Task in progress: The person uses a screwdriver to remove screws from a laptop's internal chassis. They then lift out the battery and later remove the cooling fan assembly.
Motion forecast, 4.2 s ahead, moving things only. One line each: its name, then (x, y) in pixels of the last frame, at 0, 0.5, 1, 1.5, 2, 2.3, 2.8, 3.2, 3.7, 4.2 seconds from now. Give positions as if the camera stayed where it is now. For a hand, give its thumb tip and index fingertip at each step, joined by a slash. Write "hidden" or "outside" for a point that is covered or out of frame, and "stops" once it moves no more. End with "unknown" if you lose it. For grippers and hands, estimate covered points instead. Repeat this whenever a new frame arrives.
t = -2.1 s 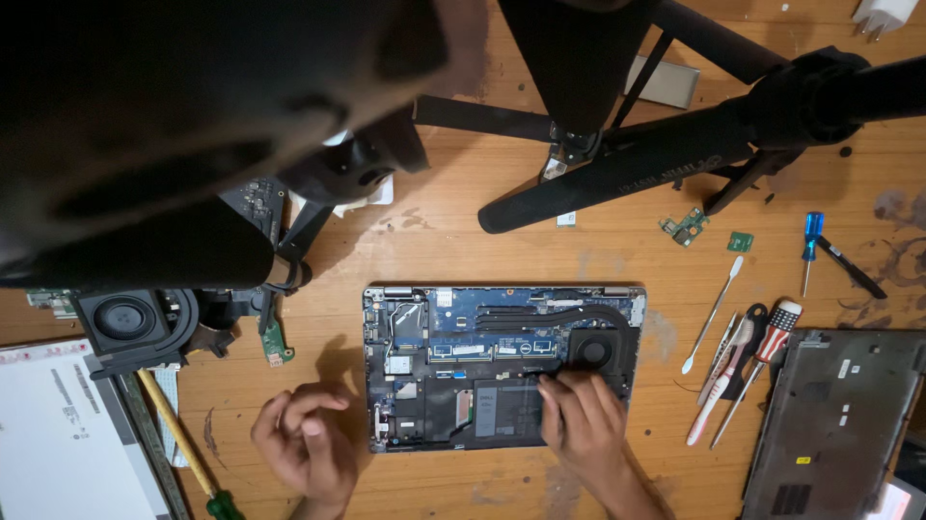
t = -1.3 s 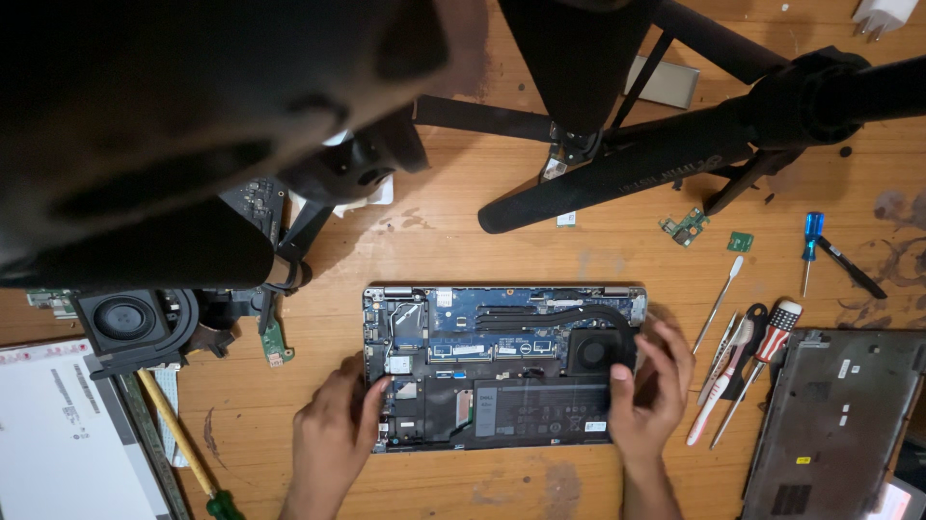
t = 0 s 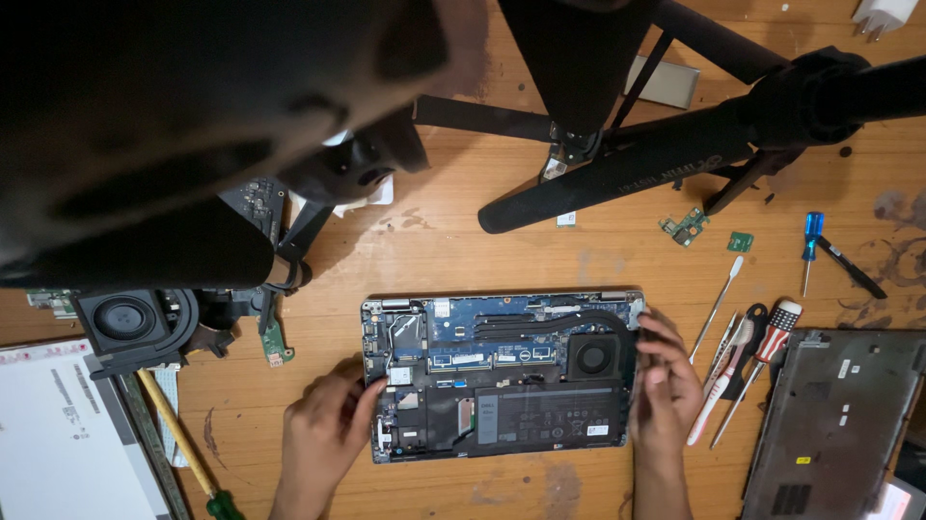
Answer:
left hand: (375, 383)/(364, 369) (382, 377)/(361, 372) (376, 373)/(362, 380) (375, 371)/(359, 389) (377, 372)/(360, 389) (377, 374)/(359, 395) (376, 378)/(358, 391) (377, 377)/(359, 388) (377, 375)/(360, 387) (373, 378)/(362, 366)
right hand: (649, 372)/(637, 352) (659, 362)/(650, 359) (662, 369)/(645, 365) (649, 375)/(653, 356) (630, 393)/(656, 380) (602, 400)/(624, 380) (506, 471)/(521, 428) (477, 477)/(458, 442) (476, 491)/(463, 458) (572, 448)/(573, 441)

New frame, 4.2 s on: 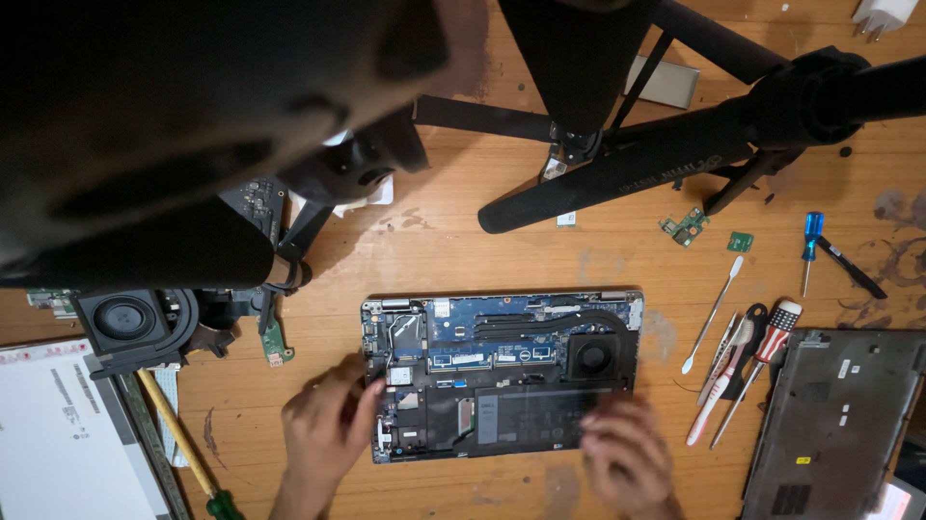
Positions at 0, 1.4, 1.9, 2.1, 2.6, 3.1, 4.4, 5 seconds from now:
screwdriver with stars-and-stripes handle: (770, 347) (770, 347) (766, 346) (767, 346) (857, 494) (778, 462) (720, 483) (719, 483)
left hand: (373, 377)/(362, 364) (444, 431)/(429, 419) (443, 441)/(428, 428) (446, 433)/(432, 421) (443, 432)/(431, 418) (444, 432)/(430, 422) (460, 441)/(437, 437) (639, 435)/(654, 426)
right hand: (572, 447)/(574, 440) (791, 390)/(794, 390) (746, 371)/(760, 371) (758, 374)/(765, 373) outside/(864, 498) (802, 459)/(721, 438) (689, 470)/(680, 451) (675, 458)/(682, 441)

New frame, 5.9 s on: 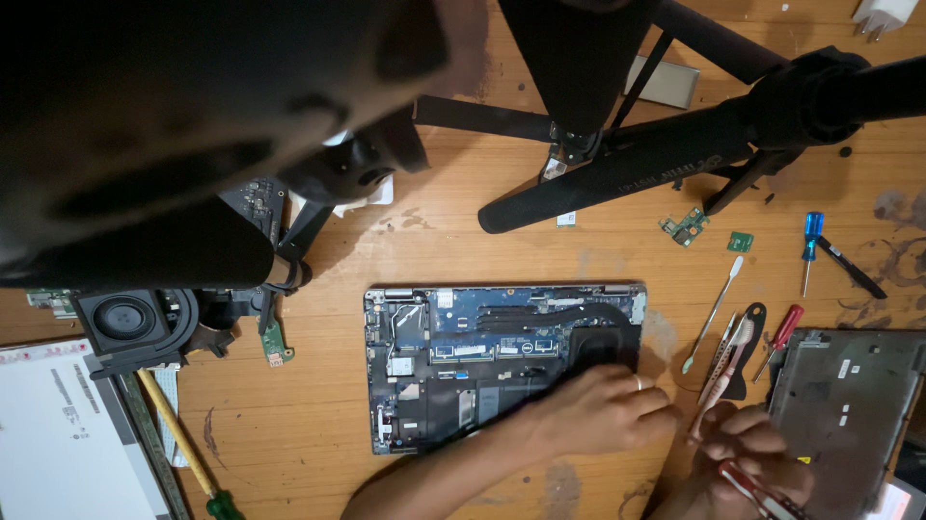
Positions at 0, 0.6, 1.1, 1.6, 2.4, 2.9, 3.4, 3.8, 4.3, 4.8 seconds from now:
screwdriver with stars-and-stripes handle: (742, 482) (740, 480) (744, 458) (755, 467) (864, 473) (889, 477) (886, 478) (733, 478) (616, 461) (603, 457)
left hand: (654, 410)/(662, 416) (651, 399)/(652, 405) (646, 397)/(662, 402) (659, 403)/(657, 396) (621, 391)/(628, 381) (632, 405)/(638, 390) (672, 404)/(687, 390) (513, 337)/(528, 339) (494, 362)/(491, 354) (546, 390)/(548, 382)
right hand: (721, 485)/(748, 464) (703, 456)/(692, 442) (695, 422)/(692, 423) (722, 446)/(702, 430) (787, 451)/(782, 426) (846, 482)/(857, 454) (873, 504)/(892, 468) (718, 463)/(660, 438) (564, 426)/(566, 411) (562, 410)/(556, 397)

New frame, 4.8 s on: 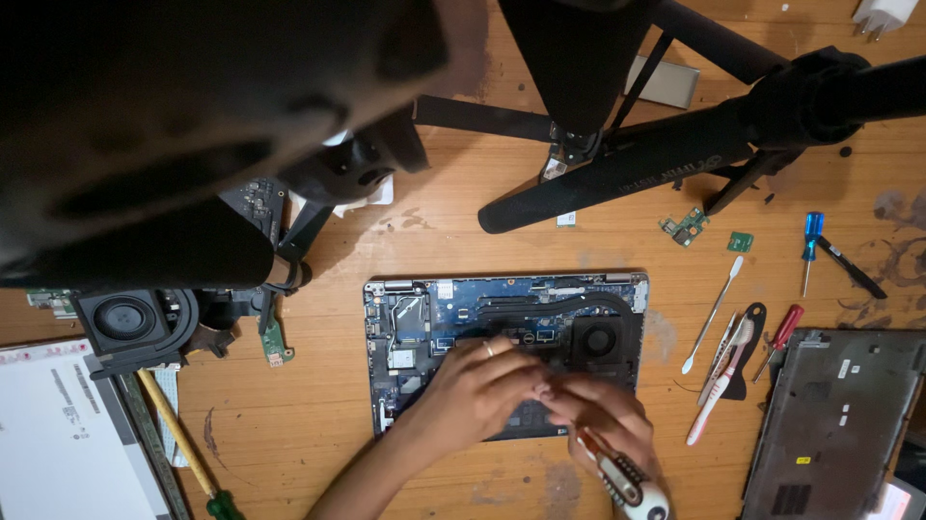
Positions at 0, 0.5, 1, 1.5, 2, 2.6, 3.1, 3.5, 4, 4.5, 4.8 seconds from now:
screwdriver with stars-and-stripes handle: (602, 456) (605, 450) (585, 463) (604, 458) (588, 463) (598, 461) (596, 464) (550, 477) (467, 503) (483, 461) (583, 473)
left hand: (544, 390)/(546, 382) (518, 386)/(528, 390) (515, 386)/(523, 390) (541, 392)/(530, 390) (552, 398)/(529, 387) (541, 384)/(544, 391) (540, 382)/(541, 389) (557, 412)/(553, 412) (552, 460)/(545, 456) (523, 419)/(517, 417) (544, 429)/(540, 426)
right hand: (561, 410)/(555, 397) (537, 433)/(564, 416) (566, 454)/(573, 427) (561, 431)/(565, 414) (549, 434)/(556, 417) (567, 434)/(566, 414) (565, 434)/(569, 415) (564, 431)/(568, 379) (596, 411)/(596, 401) (661, 366)/(671, 354) (647, 412)/(662, 392)

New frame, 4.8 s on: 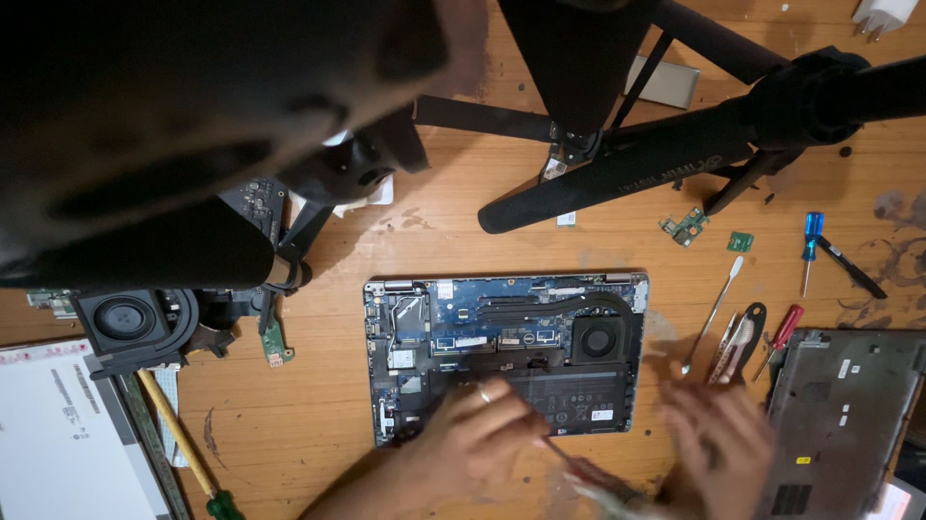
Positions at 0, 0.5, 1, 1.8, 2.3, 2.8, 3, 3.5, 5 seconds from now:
screwdriver with stars-and-stripes handle: (586, 474) (771, 372) (698, 300) (681, 306) stops
black laptop battery: (553, 402) (553, 402) (553, 402) (548, 406) (552, 403) (552, 403) (554, 403) (556, 400) (559, 426)
left hand: (547, 430)/(542, 427) (510, 449)/(519, 429) (457, 451)/(459, 432) (469, 458)/(455, 435) (476, 464)/(472, 420) (466, 448)/(467, 432) (472, 439)/(467, 435) (486, 442)/(472, 393) (486, 439)/(499, 408)
right hand: (649, 413)/(664, 393) (732, 382)/(725, 386) (697, 326)/(715, 320) (557, 444)/(569, 374) (631, 400)/(638, 362) (643, 408)/(652, 368) (638, 417)/(648, 373) (623, 412)/(638, 361) (643, 419)/(637, 397)

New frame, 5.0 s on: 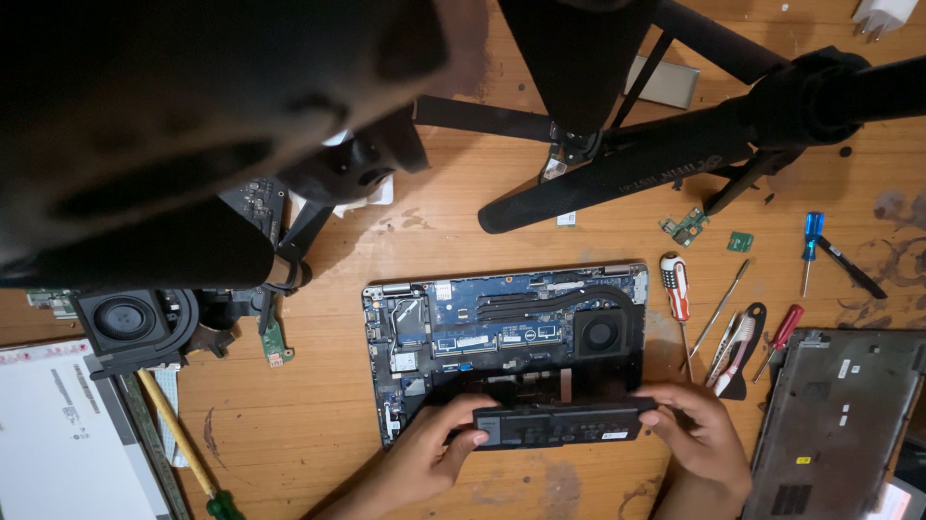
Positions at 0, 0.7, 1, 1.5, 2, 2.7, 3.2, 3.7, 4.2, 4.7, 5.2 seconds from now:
black laptop battery: (557, 425) (528, 356) (519, 353) (526, 354) (533, 366) (535, 368) (535, 367) (535, 368) (537, 370) (538, 367) (538, 360)
left hand: (484, 438)/(498, 407) (444, 418)/(446, 341) (430, 392)/(441, 336) (444, 406)/(431, 337) (453, 417)/(439, 344) (454, 416)/(442, 347) (453, 417)/(442, 348) (453, 416)/(442, 350) (453, 418)/(443, 352) (455, 412)/(443, 348) (463, 417)/(442, 343)
right hand: (642, 417)/(635, 396) (611, 398)/(613, 340) (602, 401)/(606, 349) (599, 398)/(590, 375) (588, 413)/(585, 390) (581, 400)/(583, 387) (579, 399)/(581, 387) (579, 398)/(582, 387) (582, 400)/(584, 388) (583, 399)/(603, 364) (580, 417)/(637, 338)

